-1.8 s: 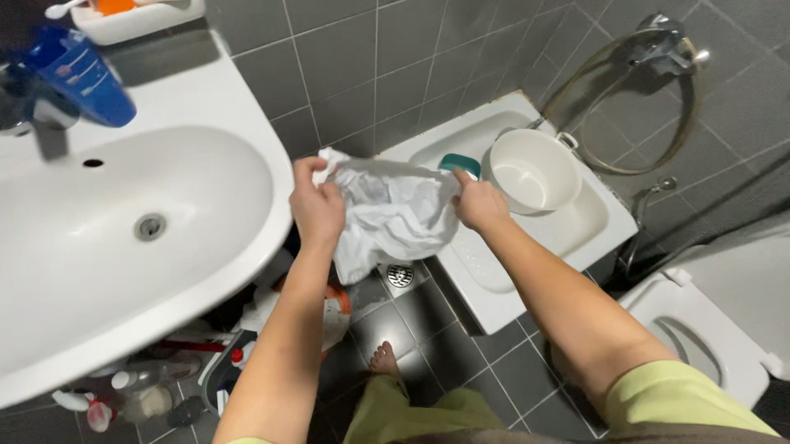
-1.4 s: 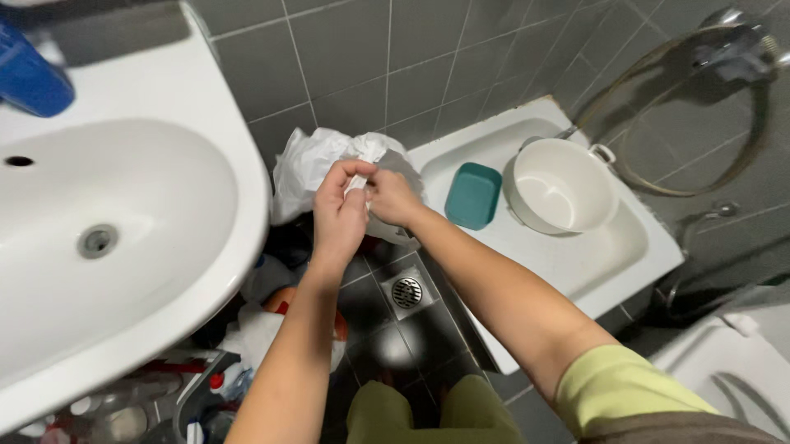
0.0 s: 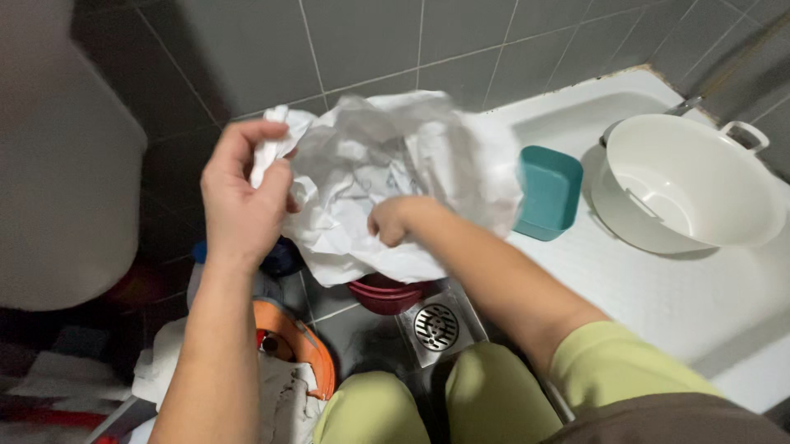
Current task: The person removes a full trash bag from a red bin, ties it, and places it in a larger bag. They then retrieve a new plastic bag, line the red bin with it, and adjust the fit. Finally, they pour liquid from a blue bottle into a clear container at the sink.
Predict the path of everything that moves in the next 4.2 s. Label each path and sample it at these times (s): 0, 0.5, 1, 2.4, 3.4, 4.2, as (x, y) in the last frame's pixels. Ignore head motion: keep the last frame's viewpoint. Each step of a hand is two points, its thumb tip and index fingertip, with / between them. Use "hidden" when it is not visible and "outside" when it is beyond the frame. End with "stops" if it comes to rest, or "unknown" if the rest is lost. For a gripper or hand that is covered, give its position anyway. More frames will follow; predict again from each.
white plastic bag: (389, 185) (381, 205) (382, 209) (390, 265) (393, 272) (394, 262)
red bin: (389, 294) (389, 294) (389, 294) (408, 317) (397, 295) (398, 285)
left hand: (280, 164)/(282, 133) (403, 232)/(399, 230) (361, 217)/(358, 191) (316, 263)/(324, 280) (339, 341)/(336, 325) (343, 265)/(338, 251)
right hand: (396, 239)/(379, 232) (371, 249)/(359, 236) (374, 224)/(365, 211) (473, 221)/(450, 227) (461, 327)/(454, 319) (451, 228)/(435, 235)

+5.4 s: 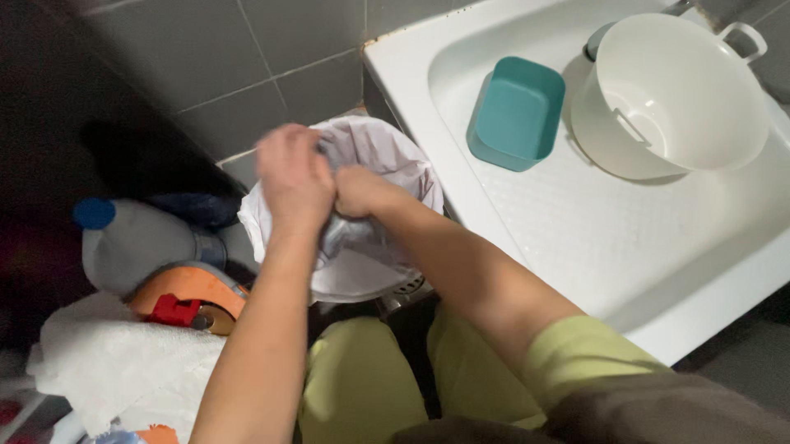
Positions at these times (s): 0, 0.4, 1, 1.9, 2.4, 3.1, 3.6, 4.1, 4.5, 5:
white plastic bag: (358, 222) (346, 207) (346, 216) (335, 212) (340, 220) (319, 212) (330, 211) (351, 206) (347, 200) (293, 143)
red bin: (358, 247) (350, 239) (351, 242) (345, 240) (346, 246) (331, 240) (336, 239) (356, 245) (350, 243) (325, 215)
left hand: (311, 161)/(311, 142) (253, 160)/(278, 170) (246, 169)/(259, 181) (227, 198)/(244, 197) (235, 221)/(241, 232) (199, 235)/(234, 209) (201, 233)/(201, 233) (276, 220)/(253, 181) (266, 221)/(246, 190) (225, 168)/(206, 142)
right hand: (343, 200)/(343, 196) (413, 126)/(399, 142) (405, 138)/(405, 153) (431, 154)/(421, 168) (434, 164)/(432, 180) (428, 191)/(412, 194) (452, 155)/(458, 147) (333, 270)/(335, 192) (327, 244)/(336, 226) (343, 166)/(340, 139)

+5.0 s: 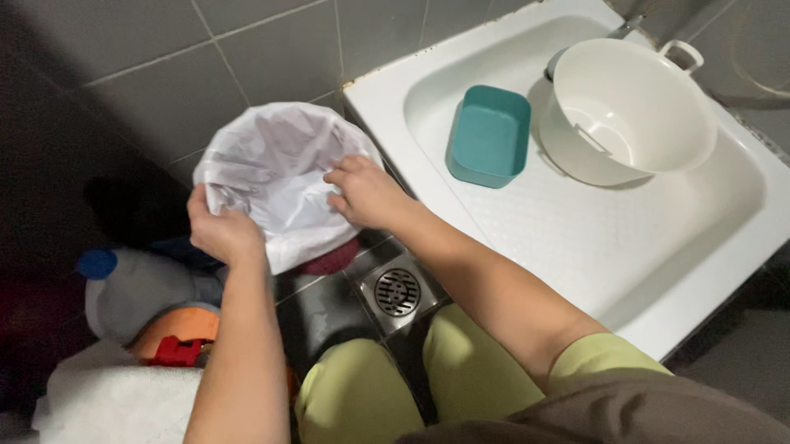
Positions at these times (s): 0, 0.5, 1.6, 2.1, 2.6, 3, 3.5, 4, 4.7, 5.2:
white plastic basin with handles: (627, 111) (627, 111) (631, 109) (623, 124) (608, 129) stops
left hand: (223, 211)/(204, 190) (345, 169)/(317, 130) (461, 217)/(457, 176) (459, 218)/(455, 173) (485, 167)/(463, 102) (507, 36)/outside unknown
right hand: (331, 200)/(327, 176) (398, 160)/(409, 125) (565, 169)/(584, 136) (553, 175)/(568, 161) (546, 142)/(568, 90) (630, 6)/outside unknown

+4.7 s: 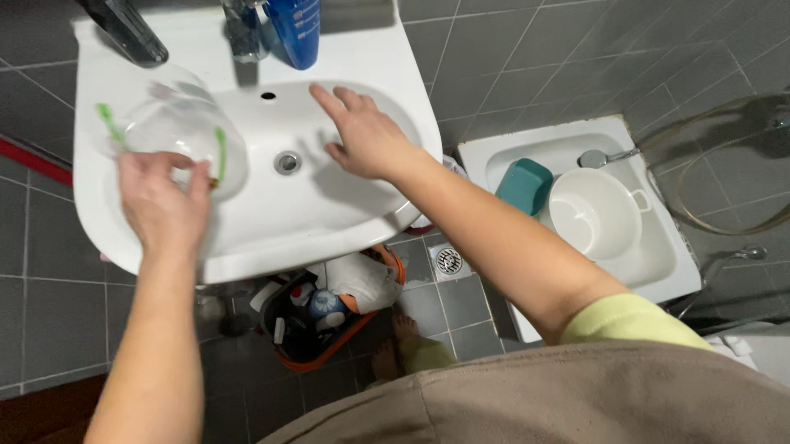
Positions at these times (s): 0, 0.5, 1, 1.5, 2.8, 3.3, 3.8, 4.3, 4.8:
clear container with green handle: (175, 133) (270, 155) (271, 130) (274, 131) (284, 138) (284, 138) (274, 139) (287, 140) (289, 141)
blue bottle: (294, 27) (294, 27) (300, 15) (314, 21) (327, 98) (276, 85) (312, 80) (320, 71) (316, 58)
left hand: (205, 172)/(187, 172) (283, 191)/(262, 182) (261, 157)/(231, 135) (285, 173)/(267, 161) (284, 102)/(269, 93) (239, 94)/(265, 102) (253, 140)/(240, 129) (285, 162)/(259, 151) (288, 158)/(262, 145)
right hand: (332, 147)/(314, 82) (314, 70)/outside (306, 37)/(321, 1) (308, 43)/(341, 23) (331, 71)/(315, 64) (295, 106)/(326, 96) (315, 125)/(312, 85) (333, 129)/(323, 96) (337, 121)/(328, 94)

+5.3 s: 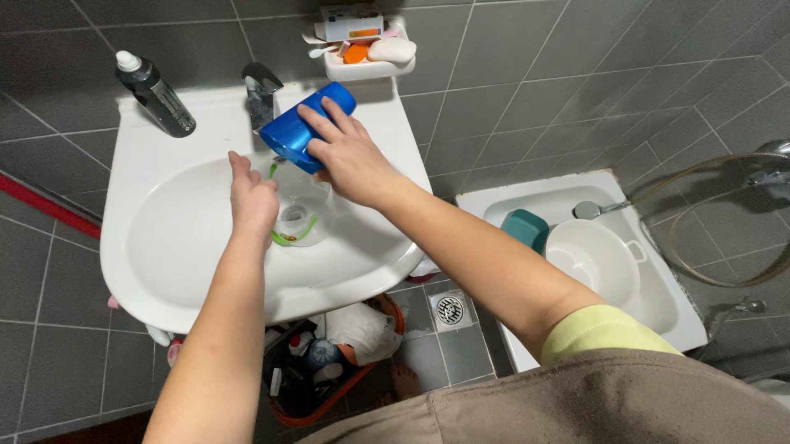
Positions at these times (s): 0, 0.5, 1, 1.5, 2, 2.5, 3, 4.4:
blue bottle: (306, 127) (303, 127) (299, 119) (301, 117) (305, 126) (312, 125) (330, 105) (322, 104)
left hand: (270, 186)/(233, 153) (279, 187)/(257, 144) (283, 187)/(255, 142) (285, 193)/(266, 150) (284, 195)/(266, 150) (290, 190)/(270, 149) (265, 160)/(265, 143) (269, 127)/(253, 69)
right hand: (322, 182)/(317, 157) (322, 179)/(318, 159) (320, 178)/(318, 159) (321, 175)/(319, 157) (323, 178)/(320, 159) (327, 178)/(323, 155) (333, 129)/(349, 118) (334, 119)/(338, 120)

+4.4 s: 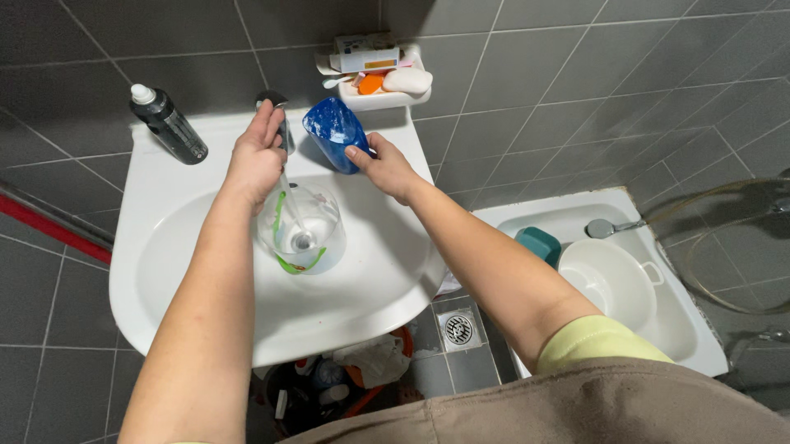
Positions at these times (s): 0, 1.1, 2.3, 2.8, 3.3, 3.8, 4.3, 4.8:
clear container with green handle: (301, 228) (301, 228) (301, 228) (301, 228) (305, 234) (311, 243) stops
blue bottle: (336, 134) (338, 134) (342, 135) (344, 138) (357, 178) (398, 196) (415, 191) (400, 184)
left hand: (282, 160)/(267, 101) (271, 156)/(277, 100) (277, 156)/(275, 96) (278, 175)/(278, 120) (309, 235)/(301, 212) (297, 189)/(290, 161) (277, 133)/(270, 97) (274, 141)/(268, 88)
right hand: (347, 150)/(351, 150) (356, 145)/(361, 139) (362, 150)/(372, 116) (364, 164)/(358, 143) (378, 197)/(372, 182) (415, 217)/(414, 200) (430, 213)/(429, 196) (417, 206)/(416, 189)

